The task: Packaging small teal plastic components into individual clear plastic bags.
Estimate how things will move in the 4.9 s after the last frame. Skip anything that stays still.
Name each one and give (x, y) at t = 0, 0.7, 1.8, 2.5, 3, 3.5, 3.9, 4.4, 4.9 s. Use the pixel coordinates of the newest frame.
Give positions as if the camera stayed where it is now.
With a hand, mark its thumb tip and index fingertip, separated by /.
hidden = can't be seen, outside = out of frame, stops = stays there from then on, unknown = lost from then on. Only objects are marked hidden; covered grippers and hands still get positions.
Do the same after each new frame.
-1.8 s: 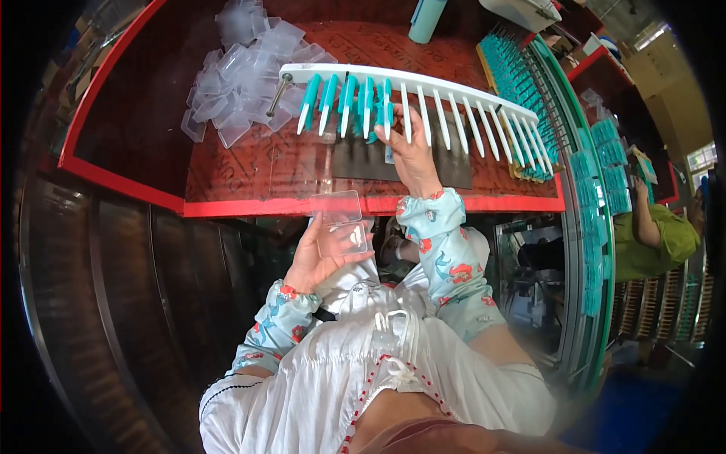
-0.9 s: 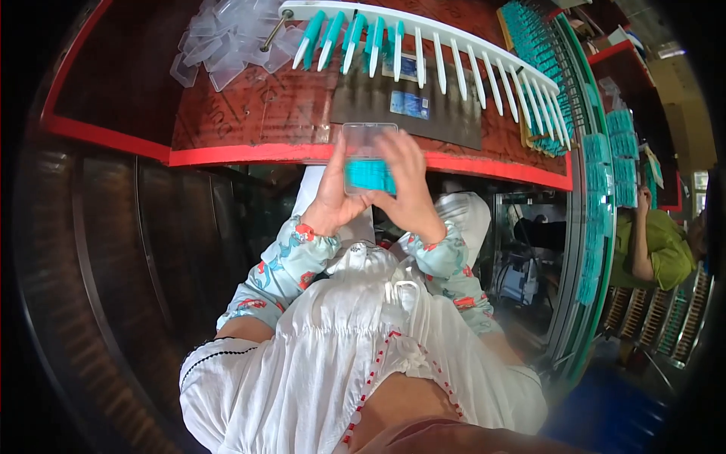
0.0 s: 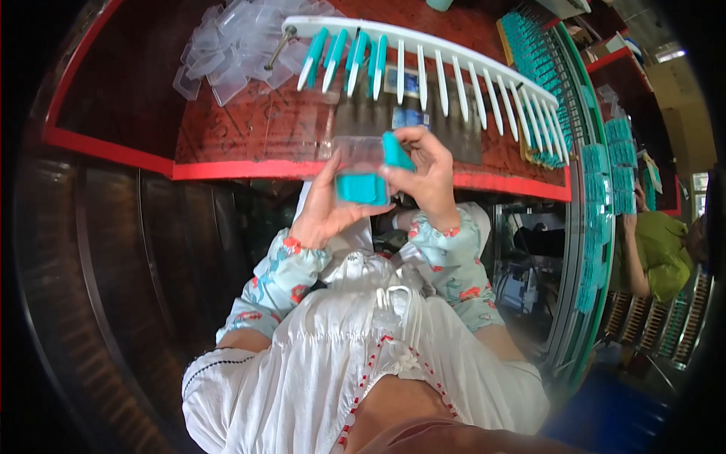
clear hinged plastic case: (361, 174) (406, 206) (448, 244) (602, 318) hidden hidden hidden hidden hidden
clear hinged plastic case: hidden hidden hidden hidden hidden hidden (303, 154) (342, 182) (328, 166)
bunch of teal floss picks: (361, 188) (404, 213) (446, 247) (600, 318) hidden hidden hidden hidden hidden
bunch of teal floss picks: (396, 152) (405, 206) (448, 242) (603, 317) hidden hidden hidden hidden hidden
bunch of teal floss picks: (377, 68) (377, 68) (377, 68) (377, 68) (377, 68) (377, 68) (377, 68) (377, 68) (365, 99)
left hand: (334, 147)/(374, 162) (376, 161)/(425, 187) (448, 228)/(444, 227) (489, 256)/(486, 259) (318, 142)/(318, 149) (219, 82)/(214, 76) (277, 157)/(286, 156) (320, 170)/(353, 167) (308, 152)/(344, 154)
right hand: (383, 164)/(391, 134) (422, 211)/(427, 186) (451, 247)/(458, 232) (594, 316)/(604, 320) (591, 323)/(594, 324) (428, 233)/(426, 228) (317, 153)/(316, 129) (384, 100)/(396, 74) (358, 110)/(370, 84)

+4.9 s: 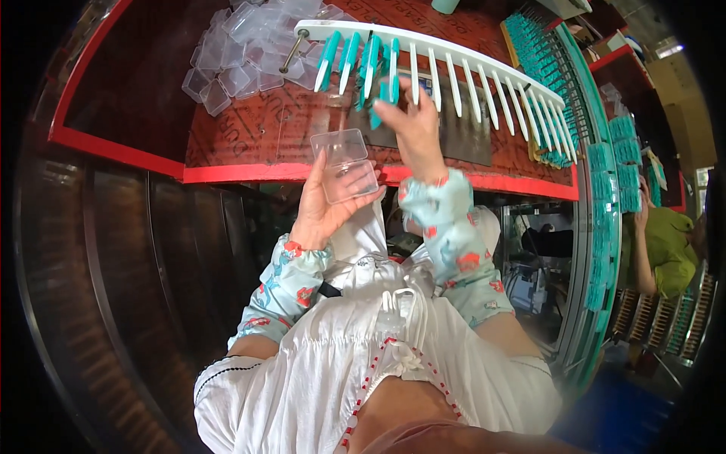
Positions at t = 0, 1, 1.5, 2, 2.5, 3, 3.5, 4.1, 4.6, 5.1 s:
clear hinged plastic case: (345, 167) (345, 161) (386, 176) (450, 211) (471, 228) (575, 291) (594, 328) hidden hidden hidden
bunch of teal floss picks: (385, 100) (351, 174) (385, 196) (455, 214) (478, 232) (579, 294) (594, 328) hidden hidden hidden
bunch of teal floss picks: (394, 49) (397, 57) (391, 190) (455, 208) (477, 228) (579, 292) (595, 328) hidden hidden hidden
left hand: (325, 152)/(360, 155) (320, 142)/(356, 148) (367, 151)/(399, 160) (434, 177)/(460, 195) (477, 220)/(470, 214) (519, 237)/(516, 239) (467, 212)/(466, 212) (304, 85)/(279, 70) (281, 44)/(245, 52) (304, 170)/(336, 164)
right hand: (376, 111)/(387, 85) (389, 70)/(400, 55) (386, 208)/(391, 174) (458, 232)/(466, 217) (476, 230)/(480, 218) (566, 290)/(576, 285) (590, 332)/(598, 333) (484, 257)/(483, 251) (363, 218)/(361, 212) (341, 149)/(342, 131)

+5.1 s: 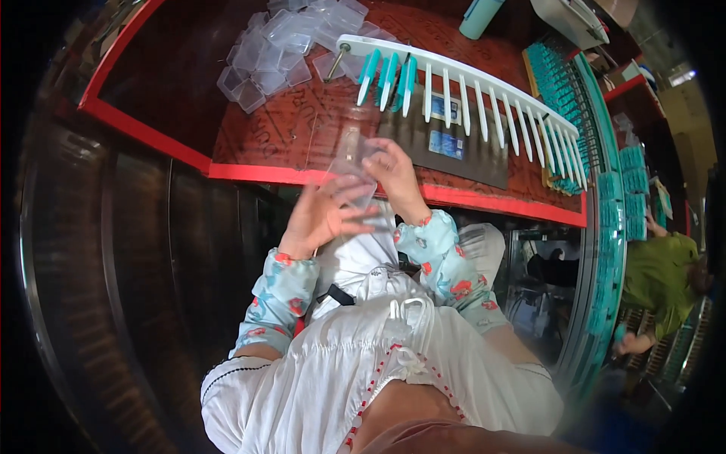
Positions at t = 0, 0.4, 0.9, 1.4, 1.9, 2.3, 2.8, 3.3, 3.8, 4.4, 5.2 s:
clear hinged plastic case: (354, 176) (361, 197) (354, 178) (366, 180) (342, 177) (348, 175) (385, 197) (412, 223) (418, 229) (511, 257) hidden
bunch of teal floss picks: (406, 85) (404, 85) (393, 120) (368, 196) (349, 188) (353, 187) (382, 214) (413, 226) (422, 232) (521, 262) hidden
bunch of teal floss picks: (411, 65) (411, 65) (411, 65) (411, 65) (411, 65) (414, 81) (383, 206) (413, 220) (422, 227) (520, 259) hidden
left hand: (329, 181)/(358, 178) (331, 184)/(376, 191) (332, 164)/(367, 169) (336, 160)/(378, 158) (321, 160)/(361, 164) (323, 158)/(364, 162) (358, 171)/(397, 179) (387, 186)/(424, 198) (422, 221)/(418, 213) (481, 228)/(484, 234) (462, 226)/(460, 227)
right hand: (364, 164)/(366, 147) (405, 111)/(419, 83) (383, 129)/(397, 102) (368, 203)/(377, 162) (423, 111)/(421, 99) (413, 98)/(423, 79) (386, 223)/(384, 188) (423, 240)/(423, 225) (432, 227)/(431, 216) (505, 275)/(520, 249) (585, 386)/(592, 377)

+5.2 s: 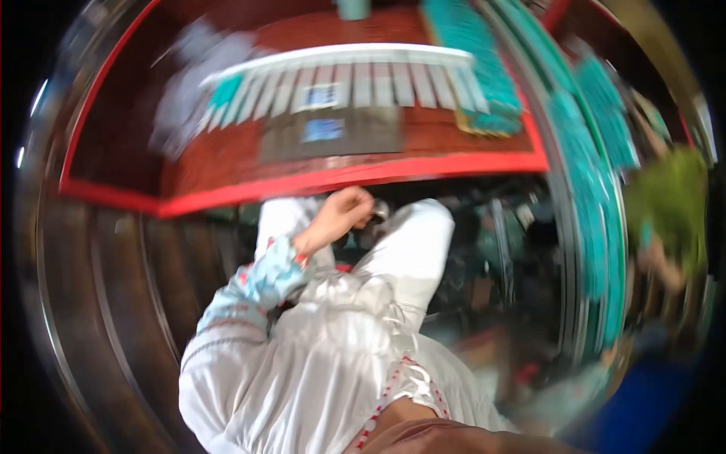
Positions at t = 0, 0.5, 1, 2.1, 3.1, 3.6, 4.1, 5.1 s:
clear hinged plastic case: hidden hidden (242, 172) (242, 176) (235, 181) (244, 184) (265, 170) (287, 217)
bunch of teal floss picks: (232, 94) (232, 94) (232, 94) (236, 186) (235, 192) (241, 196) (261, 189) (283, 220)
bunch of teal floss picks: (245, 71) (245, 71) (245, 71) (245, 71) (246, 74) (246, 137) (259, 180) (287, 214)
left hand: (370, 204)/(371, 205) (183, 142)/(174, 136) (221, 197)/(225, 188) (215, 173)/(246, 162) (212, 175)/(247, 167) (219, 176)/(251, 169) (238, 160)/(273, 155) (289, 214)/(280, 196)
right hand: (604, 351)/(611, 339) (472, 252)/(472, 239) (247, 172)/(250, 169) (242, 199)/(246, 164) (244, 96)/(245, 78) (235, 158)/(240, 129) (259, 194)/(254, 171) (295, 227)/(301, 200)

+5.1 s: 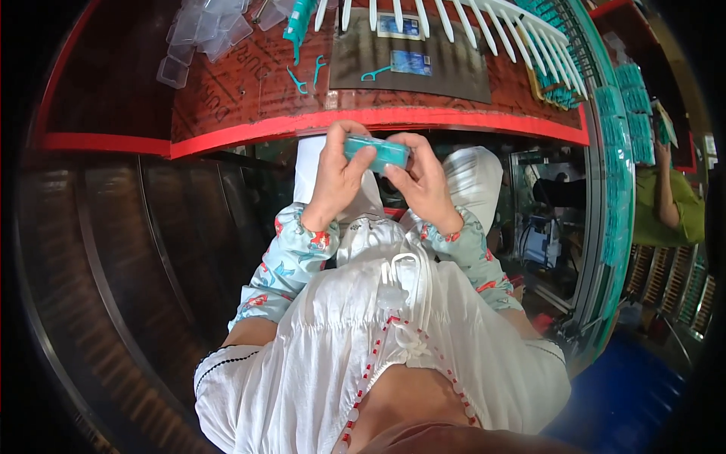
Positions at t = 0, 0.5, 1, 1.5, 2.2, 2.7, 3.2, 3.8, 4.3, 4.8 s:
clear hinged plastic case: (375, 154) (396, 170) (602, 273) hidden hidden hidden hidden hidden hidden hidden
clear hinged plastic case: hidden hidden hidden hidden hidden hidden hidden (272, 49) (291, 95) (318, 117)
bunch of teal floss picks: (375, 158) (398, 176) (601, 273) hidden hidden hidden hidden hidden hidden hidden
bunch of teal floss picks: (375, 151) (401, 170) (605, 274) hidden hidden hidden hidden hidden hidden hidden
teal floss pick: (297, 82) hidden hidden hidden hidden (271, 76) (303, 76) (309, 92) (285, 100) (301, 130)
teal floss pick: (318, 70) (318, 70) (318, 70) (318, 70) (318, 70) (269, 72) (296, 72) (303, 90) (277, 103) (293, 132)
teal floss pick: (375, 74) (375, 74) (375, 74) (374, 74) (372, 74) (329, 73) (303, 71) (310, 92) (286, 101) (301, 132)
left hand: (377, 151)/(364, 130) (390, 156)/(388, 151) (506, 187)/(504, 187) (465, 168)/(461, 169) (321, 73)/(288, 68) (265, 81)/(266, 80) (292, 88)/(292, 83) (251, 57)/(237, 48) (288, 126)/(279, 95) (291, 127)/(322, 118)
right hand: (389, 166)/(394, 137) (408, 158)/(407, 152) (588, 270)/(606, 269) (590, 339)/(598, 334) (398, 79)/(395, 60) (334, 86)/(339, 86) (305, 76)/(296, 89) (315, 101)/(320, 105) (302, 112)/(305, 109) (318, 138)/(315, 125)

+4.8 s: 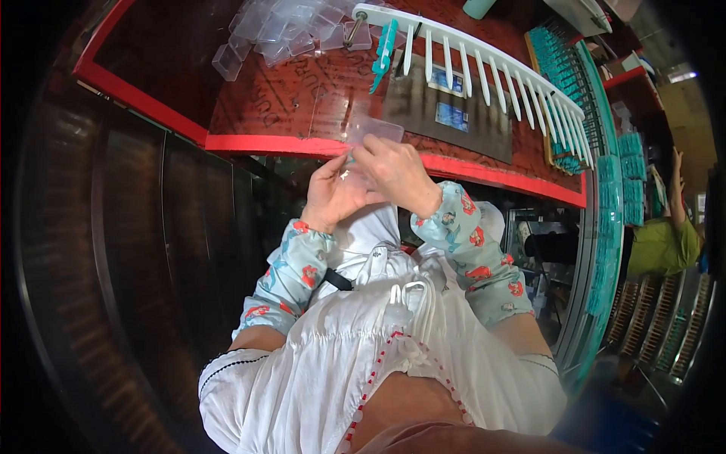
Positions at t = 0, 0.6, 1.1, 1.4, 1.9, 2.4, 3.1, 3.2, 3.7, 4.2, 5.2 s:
clear hinged plastic case: (369, 148) (335, 152) (346, 138) (358, 151) (355, 145) (361, 138) (347, 143) (348, 141) (343, 143) (371, 157) (439, 202)
bunch of teal floss picks: (383, 58) (377, 65) (366, 144) (369, 166) (360, 160) (362, 153) (348, 159) (350, 157) (346, 161) (366, 178) (441, 205)
bunch of teal floss picks: (391, 28) (391, 28) (391, 28) (391, 28) (391, 28) (391, 28) (388, 31) (383, 34) (390, 37) (368, 168) (446, 200)
teal floss pick: (351, 155) (337, 168) (339, 158) hidden hidden hidden hidden hidden hidden hidden hidden
teal floss pick: (351, 157) (339, 175) (343, 164) hidden hidden hidden hidden hidden hidden hidden hidden
teal floss pick: (352, 158) (340, 176) (343, 166) hidden hidden hidden hidden hidden hidden hidden hidden
left hand: (341, 151)/(371, 149) (303, 139)/(357, 140) (315, 128)/(354, 123) (325, 132)/(368, 131) (329, 129)/(371, 129) (326, 123)/(372, 127) (311, 124)/(362, 133) (313, 123)/(361, 134) (308, 126)/(361, 133) (340, 135)/(382, 142) (441, 197)/(435, 188)
right hand: (365, 167)/(366, 155) (377, 73)/(392, 47) (359, 155)/(376, 119) (379, 181)/(382, 142) (368, 164)/(379, 124) (375, 152)/(377, 133) (386, 48)/(401, 34) (379, 45)/(398, 31) (386, 52)/(392, 40) (368, 183)/(365, 146) (448, 208)/(451, 191)

